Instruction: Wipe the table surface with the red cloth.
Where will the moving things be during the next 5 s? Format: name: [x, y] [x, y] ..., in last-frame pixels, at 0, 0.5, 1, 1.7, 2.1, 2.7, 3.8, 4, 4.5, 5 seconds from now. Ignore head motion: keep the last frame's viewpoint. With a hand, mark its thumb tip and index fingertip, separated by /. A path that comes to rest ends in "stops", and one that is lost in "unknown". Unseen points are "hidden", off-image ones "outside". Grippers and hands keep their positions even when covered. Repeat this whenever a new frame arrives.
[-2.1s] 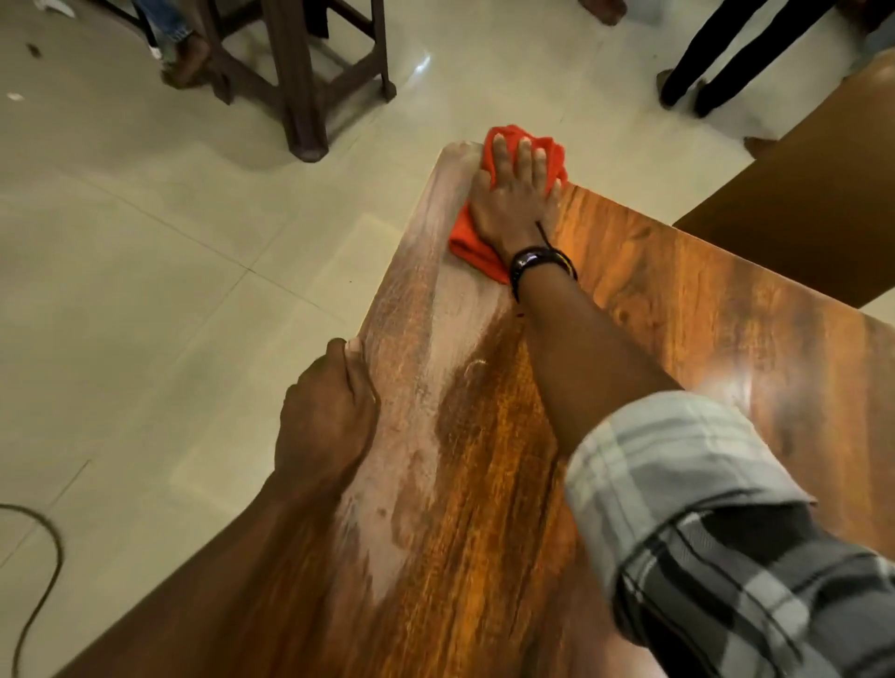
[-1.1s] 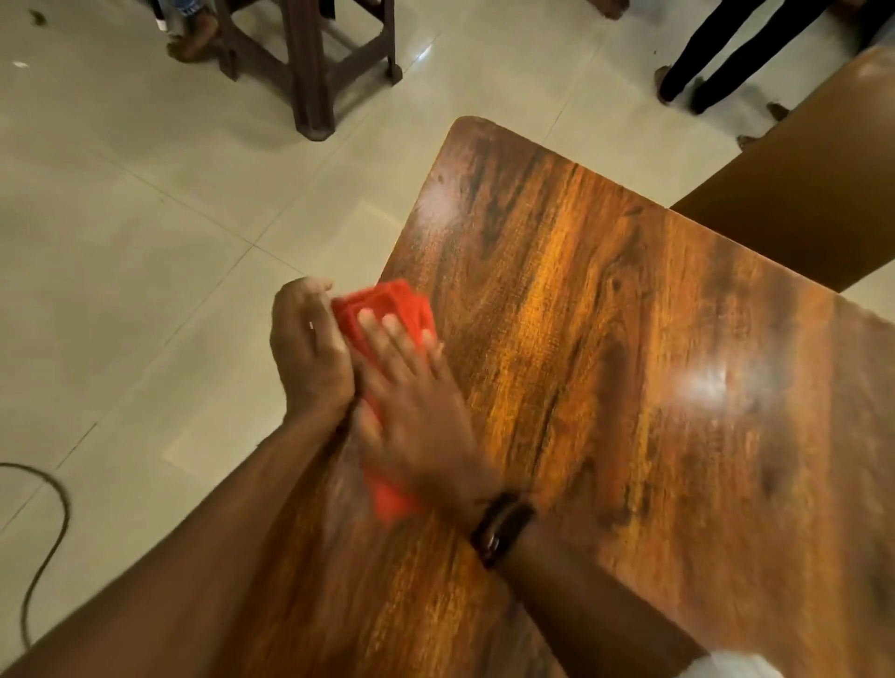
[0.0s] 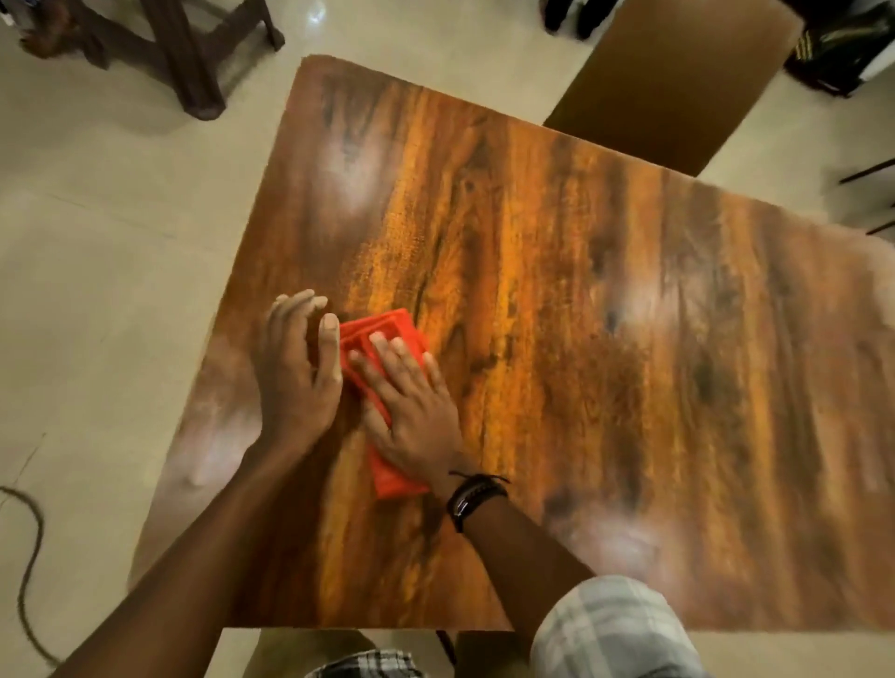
red cloth: [389, 398] [747, 350] outside outside [862, 584] outside [742, 264] [796, 321] outside outside
left hand: [325, 316]/[325, 303] [697, 376]/[661, 347] [769, 429]/[727, 395] [887, 481]/[835, 447] outside/[868, 508] outside/[884, 471] [829, 358]/[815, 334] [841, 358]/[822, 336] [838, 359]/[808, 337] [831, 359]/[799, 340]
right hand: [368, 403]/[361, 351] [738, 344]/[734, 313] [893, 401]/outside outside [843, 610]/[848, 554] outside [742, 268]/[731, 236] [793, 329]/[780, 300] outside/[885, 254] [892, 296]/[878, 268]

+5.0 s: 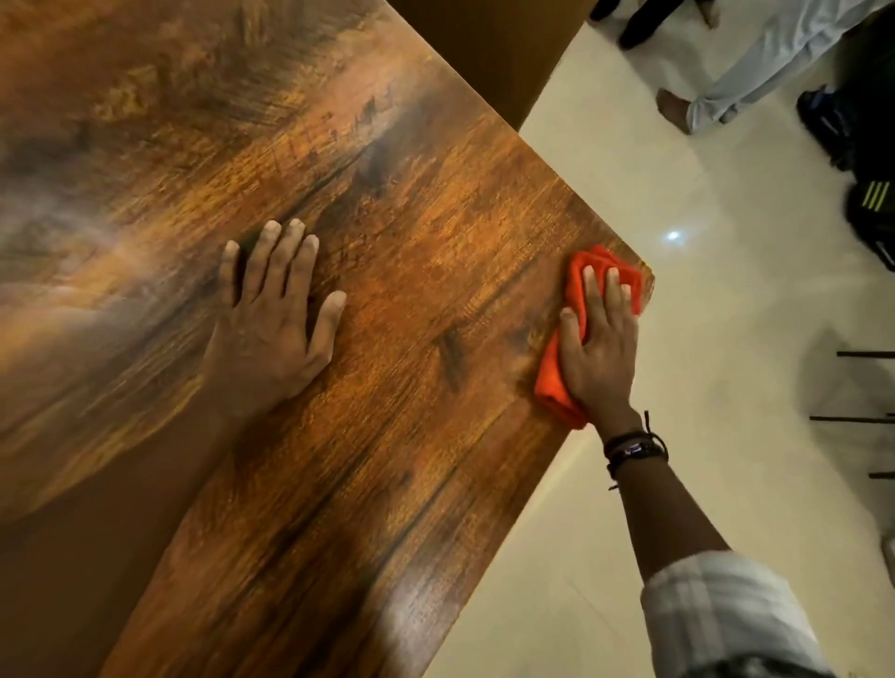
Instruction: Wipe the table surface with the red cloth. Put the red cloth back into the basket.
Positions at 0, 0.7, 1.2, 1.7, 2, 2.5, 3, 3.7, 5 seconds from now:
red cloth: [587, 333] [338, 20] [300, 264] outside outside hidden hidden hidden hidden
left hand: [332, 295]/[303, 238] [331, 291]/[304, 236] [280, 318]/[244, 273] outside outside unknown
right hand: [567, 313]/[589, 275] outside [257, 271]/[241, 212] outside outside unknown

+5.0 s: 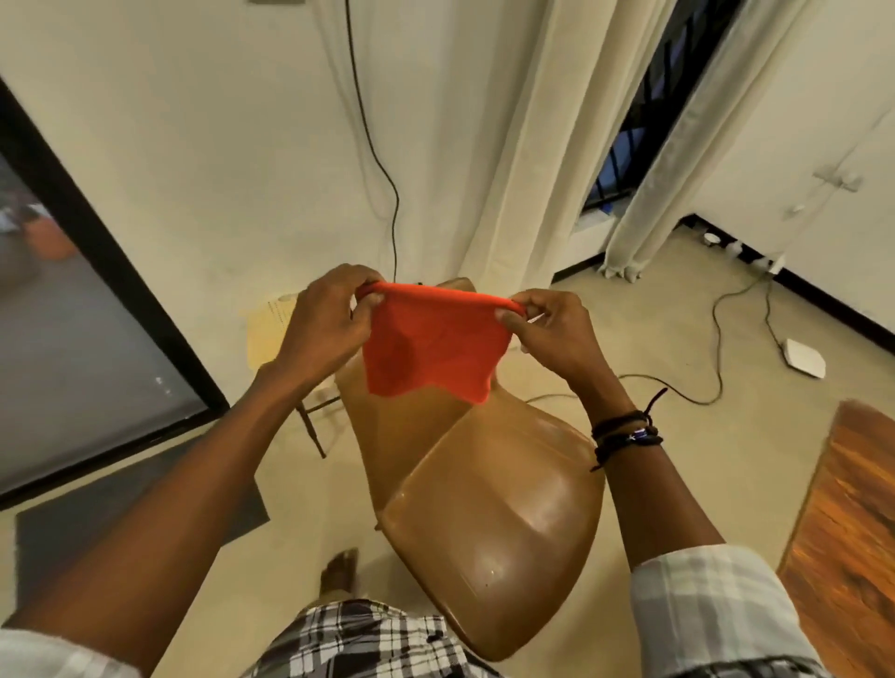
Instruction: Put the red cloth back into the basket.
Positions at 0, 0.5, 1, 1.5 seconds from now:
red cloth: [434, 340] [273, 244] [276, 303] [284, 304]
left hand: [377, 294]/[382, 284] [218, 202]/[222, 196] [239, 297]/[242, 299] [242, 322]/[247, 318]
right hand: [500, 311]/[499, 313] [327, 209]/[328, 208] [307, 301]/[309, 303] [311, 319]/[311, 317]

